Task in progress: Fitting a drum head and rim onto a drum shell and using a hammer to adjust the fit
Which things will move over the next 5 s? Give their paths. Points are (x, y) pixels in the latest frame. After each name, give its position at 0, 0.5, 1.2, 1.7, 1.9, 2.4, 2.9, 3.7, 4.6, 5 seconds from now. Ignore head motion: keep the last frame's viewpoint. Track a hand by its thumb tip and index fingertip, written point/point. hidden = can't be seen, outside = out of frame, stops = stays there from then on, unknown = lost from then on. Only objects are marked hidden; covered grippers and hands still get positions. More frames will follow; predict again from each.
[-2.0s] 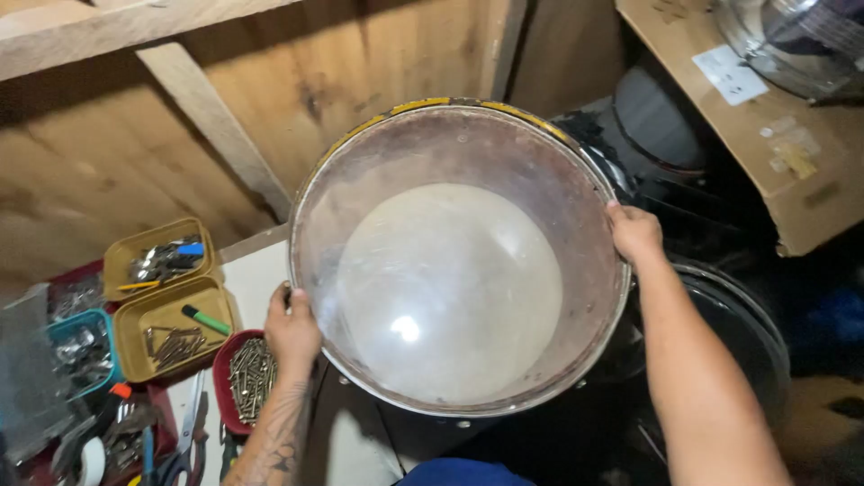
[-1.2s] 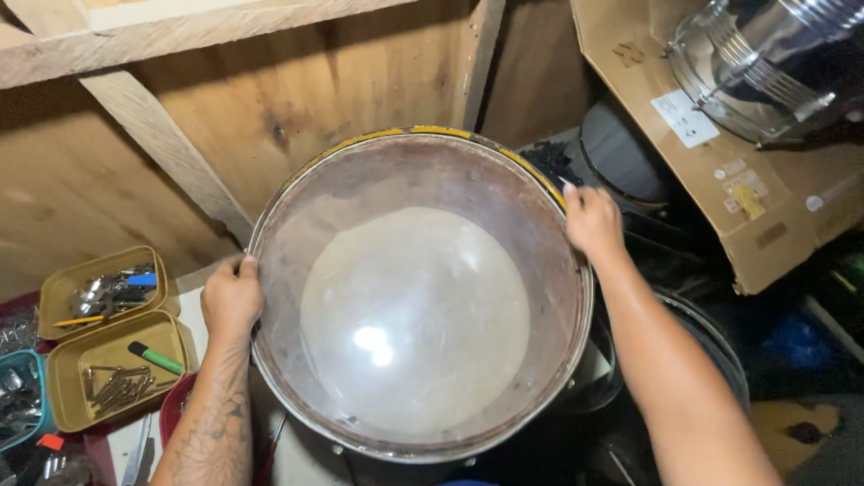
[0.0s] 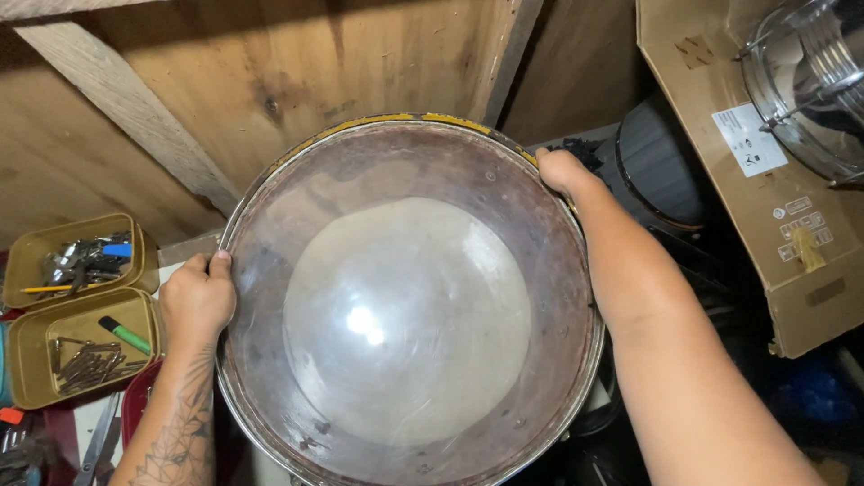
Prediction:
left hand: (219, 257)/(219, 264) (222, 258)/(226, 262) (222, 261)/(226, 265) (225, 255)/(226, 264) (225, 254)/(222, 273) (223, 254)/(214, 279) (221, 261)/(218, 269) (224, 265)/(219, 289) (224, 261)/(220, 285) (247, 221)/(219, 222)
right hand: (543, 152)/(545, 168) (495, 113)/(513, 125) (499, 112)/(508, 133) (584, 157)/(575, 183) (637, 218)/(620, 245) (601, 206)/(602, 235) (599, 215)/(601, 237) (529, 133)/(542, 156) (512, 137)/(527, 169) (520, 135)/(532, 162)

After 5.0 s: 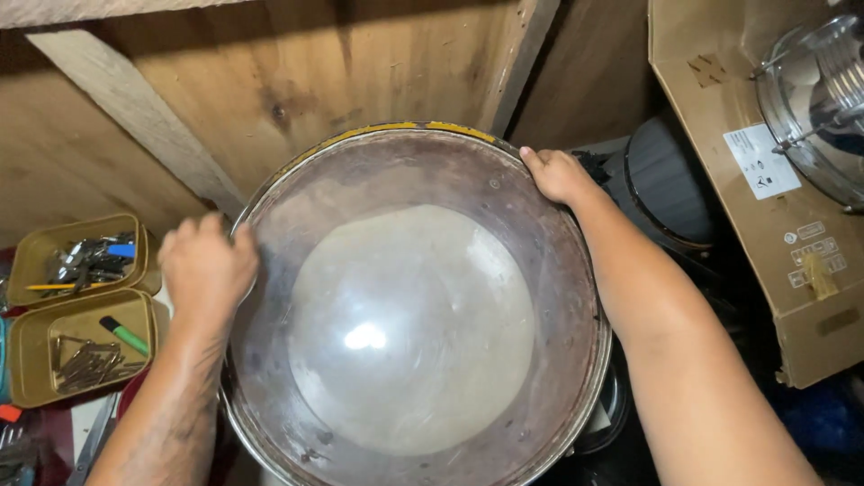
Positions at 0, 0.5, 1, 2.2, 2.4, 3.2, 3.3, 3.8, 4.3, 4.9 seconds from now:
clear drum head with yellow-marked metal rim: (416, 311) (398, 317) (390, 322) (390, 323) (392, 320) (413, 326) (413, 325) (407, 321) (404, 319) (415, 313)
left hand: (243, 226)/(217, 226) (479, 114)/(461, 116) (502, 128)/(471, 137) (502, 125)/(475, 132) (488, 93)/(467, 106) (259, 168)/(244, 192) (261, 162)/(247, 182) (267, 157)/(251, 184) (265, 158)/(252, 184) (269, 152)/(246, 182)
right hand: (521, 147)/(533, 174) (525, 145)/(530, 170) (529, 146)/(535, 180) (540, 148)/(538, 180) (564, 141)/(542, 172) (483, 120)/(493, 125) (447, 111)/(461, 120) (428, 110)/(449, 125) (428, 110)/(450, 125) (552, 97)/(542, 131)

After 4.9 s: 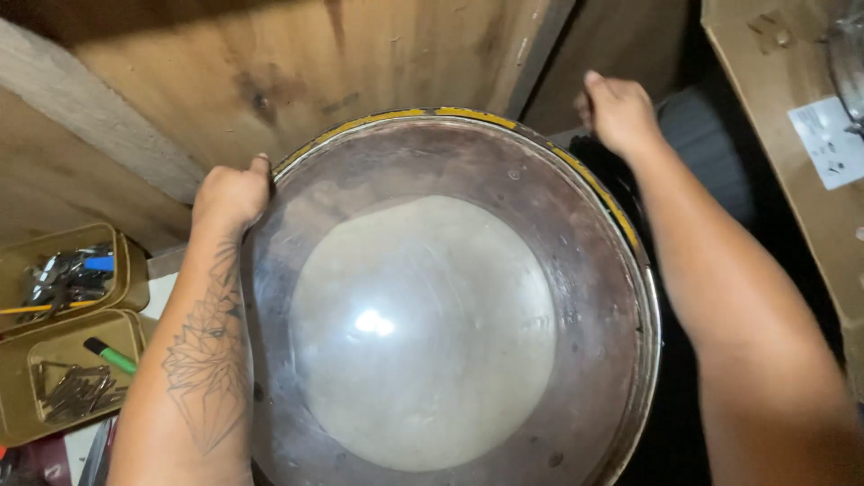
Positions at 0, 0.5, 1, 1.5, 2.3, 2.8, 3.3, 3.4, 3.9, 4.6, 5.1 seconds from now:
clear drum head with yellow-marked metal rim: (435, 320) (430, 322) (427, 320) (426, 319) (431, 321) (431, 320) (417, 322) (417, 322) (412, 320) (414, 313) (416, 313)
left hand: (264, 153)/(239, 186) (262, 154)/(236, 186) (263, 155)/(239, 186) (262, 150)/(238, 181) (262, 148)/(240, 187) (264, 149)/(242, 188) (230, 189)/(207, 187) (212, 243)/(192, 232) (227, 372)/(180, 359) (243, 372)/(197, 358) (248, 372)/(207, 359)
right hand: (590, 72)/(577, 112) (568, 129)/(592, 152) (569, 136)/(588, 151) (556, 124)/(571, 146) (530, 132)/(560, 165) (530, 128)/(558, 167) (664, 148)/(637, 180) (685, 198)/(661, 228) (657, 211)/(635, 246) (636, 202)/(640, 230) (638, 207)/(638, 230)

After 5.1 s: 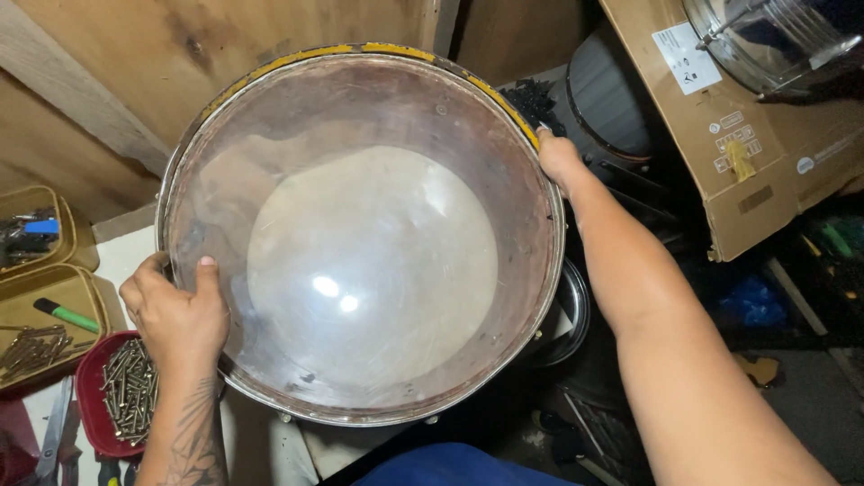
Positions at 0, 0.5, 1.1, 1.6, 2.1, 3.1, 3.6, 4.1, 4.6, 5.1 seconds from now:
clear drum head with yellow-marked metal rim: (360, 234) (363, 234) (363, 238) (363, 233) (366, 237) (380, 237) (382, 240) (372, 232) (368, 226) (335, 230)
left hand: (204, 265)/(164, 260) (209, 269)/(163, 261) (175, 293)/(154, 284) (246, 394)/(171, 395) (279, 398)/(199, 375) (197, 303)/(177, 243) (195, 298)/(172, 245) (190, 292)/(163, 247) (181, 268)/(161, 232) (149, 232)/(103, 260)
right hand: (541, 124)/(548, 150) (559, 114)/(550, 144) (550, 279)/(557, 296) (557, 247)/(569, 233) (542, 256)/(544, 230) (505, 385)/(539, 344) (569, 320)/(576, 294) (558, 302)/(558, 277) (543, 309)/(551, 284) (504, 382)/(515, 343)

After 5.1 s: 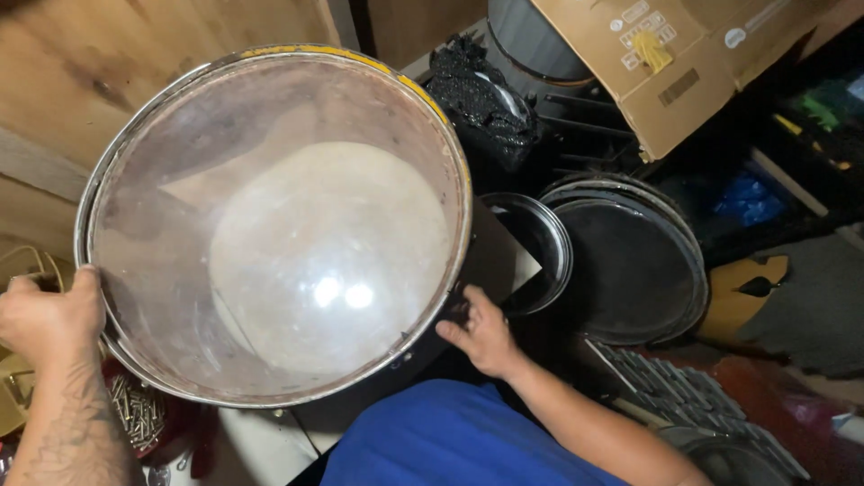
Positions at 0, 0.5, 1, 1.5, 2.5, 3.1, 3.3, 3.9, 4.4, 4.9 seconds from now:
clear drum head with yellow-marked metal rim: (274, 225) (272, 226) (278, 228) (269, 236) (283, 229) (247, 235) (258, 243) (300, 237) stops
black drum shell with brown interior: (305, 247) (305, 247) (305, 247) (305, 247) (305, 247) (305, 247) (305, 247) (319, 254) (327, 257) (337, 264)
left hand: (89, 261)/(55, 293) (86, 312)/(79, 329) (106, 337)/(99, 345) (128, 345)/(126, 355) (108, 235)/(109, 248) (362, 305)/(356, 281) (402, 344)/(389, 324) (434, 304)/(435, 314) (435, 302)/(438, 319) (448, 345)/(422, 355)
right hand: (441, 328)/(454, 290) (479, 333)/(479, 314) (504, 263)/(500, 253) (473, 188)/(487, 217) (465, 295)/(477, 312) (392, 412)/(394, 377) (451, 338)/(444, 329) (463, 270)/(448, 248) (461, 275)/(452, 253) (478, 252)/(483, 250)

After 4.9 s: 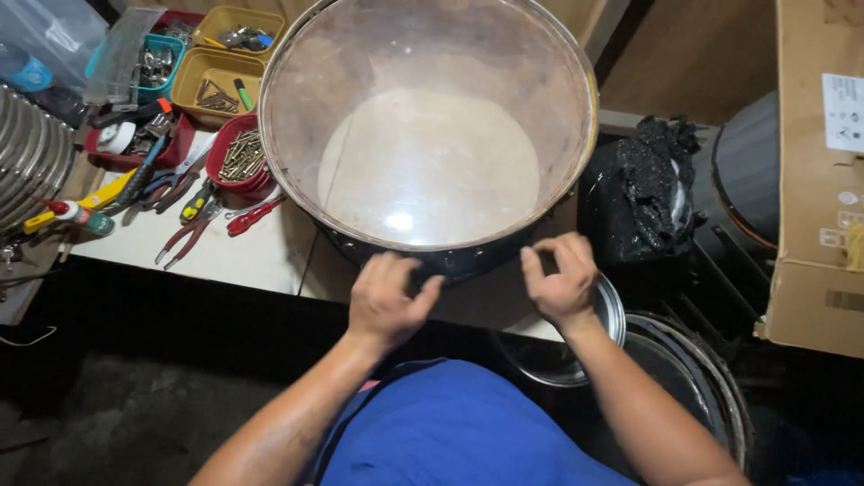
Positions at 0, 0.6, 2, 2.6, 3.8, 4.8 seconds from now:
clear drum head with yellow-marked metal rim: (428, 105) (422, 107) (424, 107) (419, 99) (319, 55) (310, 42)
black drum shell with brown interior: (428, 149) (423, 151) (421, 155) (411, 140) (314, 89) (280, 100)
left hand: (442, 278)/(419, 266) (429, 243)/(428, 269) (430, 244)/(429, 270) (399, 239)/(396, 262) (287, 220)/(286, 202) (280, 150)/(279, 124)
right hand: (528, 248)/(533, 251) (486, 232)/(493, 259) (490, 229)/(496, 256) (465, 228)/(465, 257) (369, 230)/(375, 210) (391, 177)/(401, 142)

